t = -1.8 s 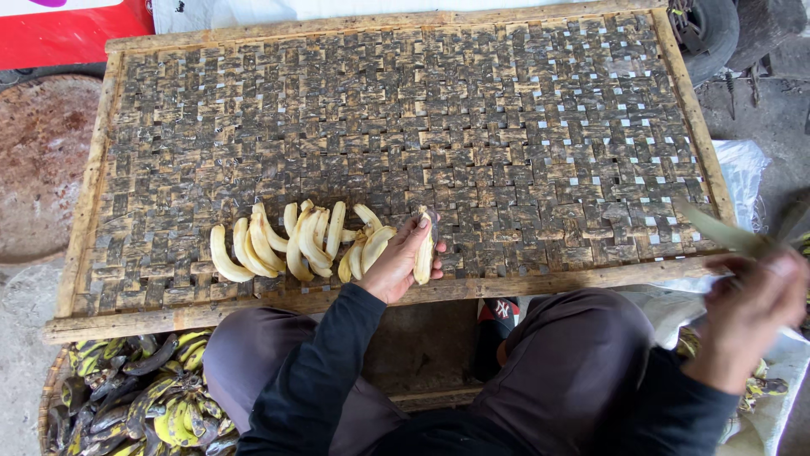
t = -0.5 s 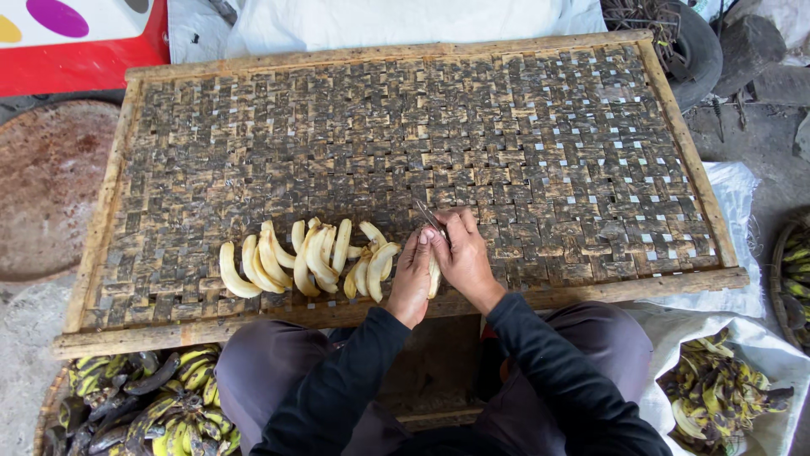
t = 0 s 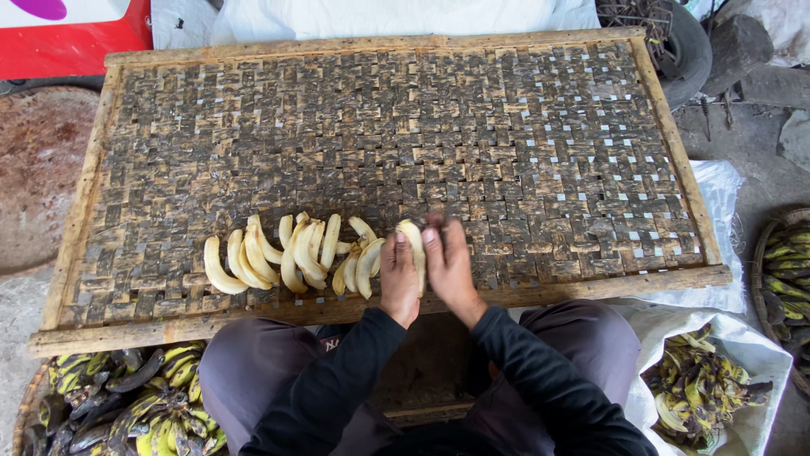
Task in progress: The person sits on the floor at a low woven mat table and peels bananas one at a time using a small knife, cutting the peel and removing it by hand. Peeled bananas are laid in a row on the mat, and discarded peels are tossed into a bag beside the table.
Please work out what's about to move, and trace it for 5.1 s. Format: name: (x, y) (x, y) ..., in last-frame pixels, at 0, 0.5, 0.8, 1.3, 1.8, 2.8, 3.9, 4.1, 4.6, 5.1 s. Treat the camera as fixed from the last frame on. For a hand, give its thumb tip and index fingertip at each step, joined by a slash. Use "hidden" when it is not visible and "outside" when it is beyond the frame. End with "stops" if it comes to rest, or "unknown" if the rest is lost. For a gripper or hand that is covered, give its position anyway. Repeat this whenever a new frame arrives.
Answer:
small knife: (437, 225) (446, 228) (460, 217) (495, 206) (794, 337) (392, 281) (391, 248) (394, 243) (405, 230) (533, 180)
small banana: (414, 251) (408, 248) (412, 249) (413, 240) (392, 241) (390, 241) (414, 259) (416, 263) (418, 261) hidden
banana peel: hidden hidden (424, 236) (450, 225) (775, 321) hidden hidden hidden hidden hidden
left hand: (400, 236)/(412, 229) (396, 230)/(403, 223) (401, 230)/(402, 218) (395, 223)/(393, 209) (370, 208)/(383, 203) (354, 212)/(371, 204) (388, 226)/(404, 228) (394, 225)/(408, 231) (396, 230)/(416, 227) (438, 236)/(443, 214)
right hand: (426, 233)/(427, 222) (425, 237)/(423, 239) (434, 229)/(426, 235) (470, 216)/(457, 220) (776, 338)/(770, 342) (406, 296)/(403, 256) (420, 267)/(420, 238) (422, 262)/(422, 236) (443, 257)/(415, 228) (540, 206)/(542, 167)

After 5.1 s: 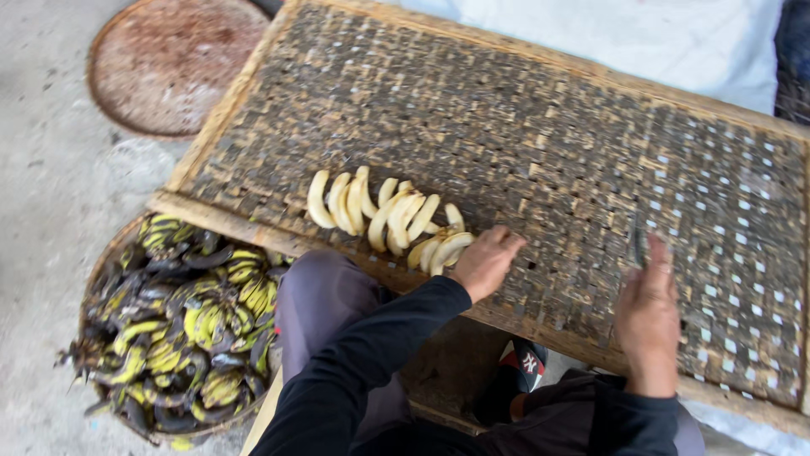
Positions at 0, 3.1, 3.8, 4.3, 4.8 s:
small knife: (639, 243) hidden hidden hidden (731, 290)
left hand: (510, 256)/(525, 237) (282, 242)/(279, 236) (281, 244)/(284, 239) (269, 292)/(278, 291) (217, 300)/(237, 297)
right hand: (634, 272)/(656, 235) (728, 298)/(722, 308) (718, 309)/(708, 319) (710, 298)/(700, 307) (718, 304)/(711, 312)

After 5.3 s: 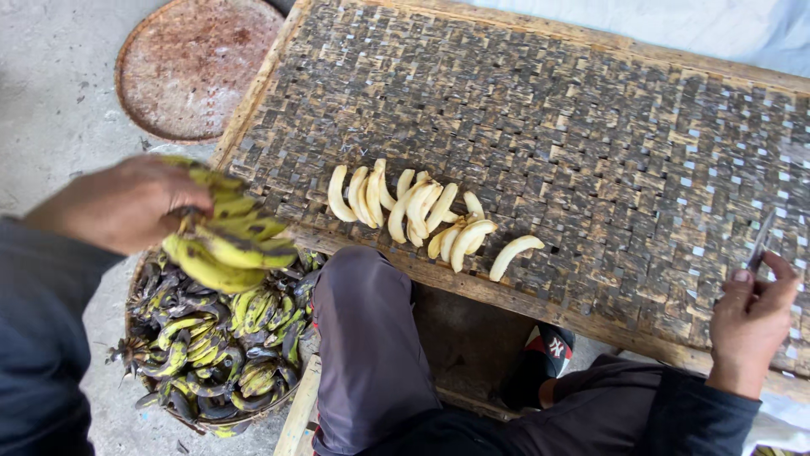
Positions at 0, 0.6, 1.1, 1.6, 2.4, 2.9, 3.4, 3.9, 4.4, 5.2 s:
small knife: (761, 243) (756, 253) (744, 256) (700, 240) (596, 225) (527, 215) (538, 232) (540, 231) (622, 254) hidden
bunch of yellow bananas: (228, 231) (574, 134) (561, 154) stops
small banana: hidden hidden (536, 202) (554, 208) (515, 213) (518, 220) (528, 246) (530, 249) (522, 236) (511, 236)
left hand: (201, 225)/(220, 214) (542, 96)/(567, 99) (526, 159)/(545, 151) (543, 194)/(560, 183) (520, 197)/(528, 186) (524, 231)/(519, 199) (534, 259)/(534, 226) (527, 259)/(536, 231) (538, 250)/(532, 214) (499, 215)/(514, 206)
right hand: (745, 277)/(762, 268) (740, 280)/(762, 268) (730, 281)/(754, 268) (690, 264)/(709, 250) (580, 217)/(575, 182) (537, 239)/(549, 202) (548, 260)/(567, 231) (552, 261)/(568, 245) (635, 260)/(609, 256) outside

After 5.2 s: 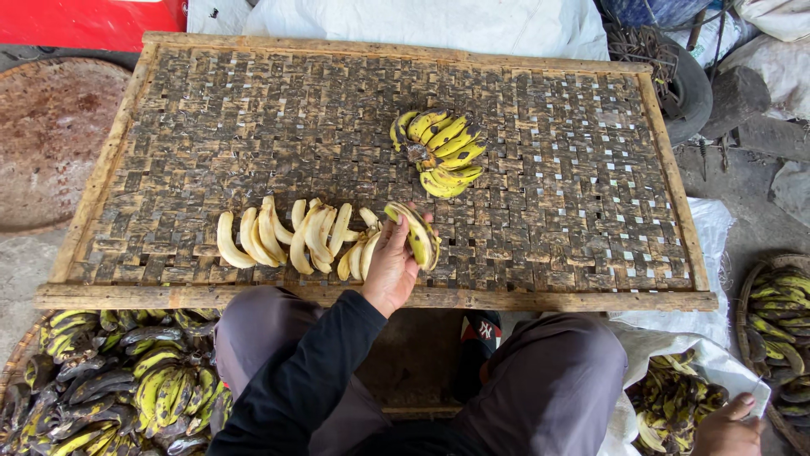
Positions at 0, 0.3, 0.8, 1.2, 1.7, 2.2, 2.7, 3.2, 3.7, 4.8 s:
small knife: hidden hidden (417, 203) (448, 205) (459, 204) (496, 204) (500, 206) hidden hidden (384, 239)
small banana: (416, 236) (428, 241) (411, 235) (421, 236) (421, 228) (428, 239) (436, 257) (416, 244) (401, 242) (382, 217)
banana peel: hidden hidden hidden hidden hidden (450, 228) (460, 243) (722, 309) hidden (682, 388)
left hand: (400, 219)/(412, 208) (413, 217)/(426, 210) (402, 215)/(413, 203) (413, 225)/(405, 205) (426, 224)/(415, 201) (414, 220)/(421, 198) (451, 254)/(448, 205) (409, 213)/(427, 208) (384, 204)/(405, 192) (352, 191)/(367, 186)
right hand: (752, 384)/(772, 415) (663, 279)/(682, 268) (418, 223)/(425, 217) (435, 224)/(435, 220) (444, 222)/(441, 217) (473, 214)/(463, 213) (482, 223)/(471, 223) (758, 317)/(752, 307) (697, 356)/(703, 374) (404, 257)/(405, 223)

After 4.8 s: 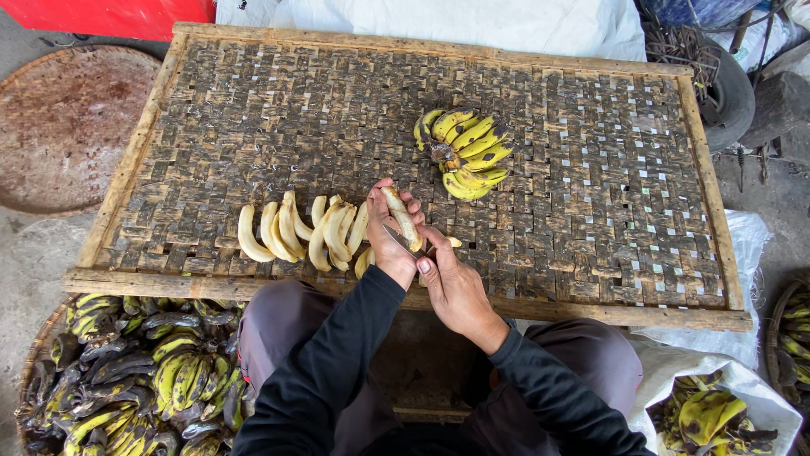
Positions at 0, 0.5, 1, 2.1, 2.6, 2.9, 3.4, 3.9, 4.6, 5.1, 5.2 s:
small knife: (402, 241) (399, 233) (402, 225) (595, 165) (570, 166) (566, 167) (540, 170) (471, 203) (451, 215) (490, 202) (505, 203)
small banana: (402, 219) (413, 235) (421, 253) hidden hidden hidden (433, 254) stops
small banana: hidden hidden hidden (463, 185) (485, 171) (443, 179) (431, 154) (444, 206) (451, 217) (446, 216) (430, 202)
left hand: (372, 190)/(387, 185) (391, 199)/(406, 198) (410, 216)/(419, 215) (468, 221)/(464, 203) (482, 174)/(488, 157) (481, 167)/(491, 161) (445, 166)/(428, 139) (456, 219)/(450, 195) (443, 229)/(451, 198) (450, 222)/(452, 196) (440, 209)/(435, 183)
right hand: (422, 260)/(425, 226) (428, 253)/(429, 222) (433, 248)/(434, 221) (597, 178)/(598, 148) (574, 188)/(583, 162) (570, 190)/(580, 163) (545, 190)/(540, 168) (484, 224)/(474, 197) (461, 233)/(466, 201) (500, 208)/(486, 211) (514, 204)/(502, 209)

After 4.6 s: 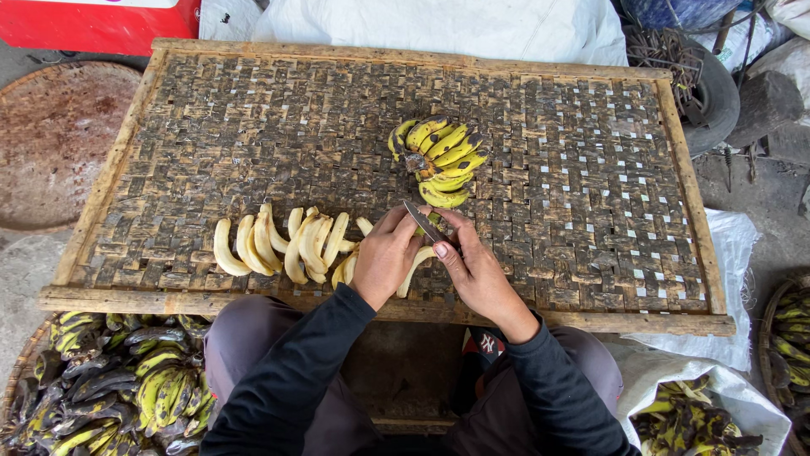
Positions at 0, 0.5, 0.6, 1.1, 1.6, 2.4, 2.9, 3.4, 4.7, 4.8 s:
small knife: (425, 225) (466, 211) (481, 212) (467, 214) (441, 219) (539, 216) hidden hidden (371, 259) (370, 256)
small banana: (427, 227) (422, 226) (405, 212) (399, 230) (412, 242) (413, 259) (399, 231) (380, 227) (366, 228) (371, 229)
banana peel: hidden hidden hidden hidden hidden (485, 242) (581, 326) (695, 425) stops
left hand: (419, 239)/(426, 208) (427, 232)/(426, 206) (415, 220)/(409, 193) (383, 210)/(395, 195) (391, 232)/(413, 219) (398, 225)/(421, 231) (376, 212)/(390, 211) (357, 204)/(366, 191) (331, 209)/(344, 197) (335, 208)/(349, 197)
right hand: (435, 244)/(441, 211) (475, 217)/(462, 220) (489, 212)/(478, 217) (452, 227)/(460, 209) (428, 238)/(435, 235) (518, 241)/(513, 242) (755, 405)/(768, 424) (773, 380)/outside (390, 274)/(390, 239) (392, 274)/(392, 238)

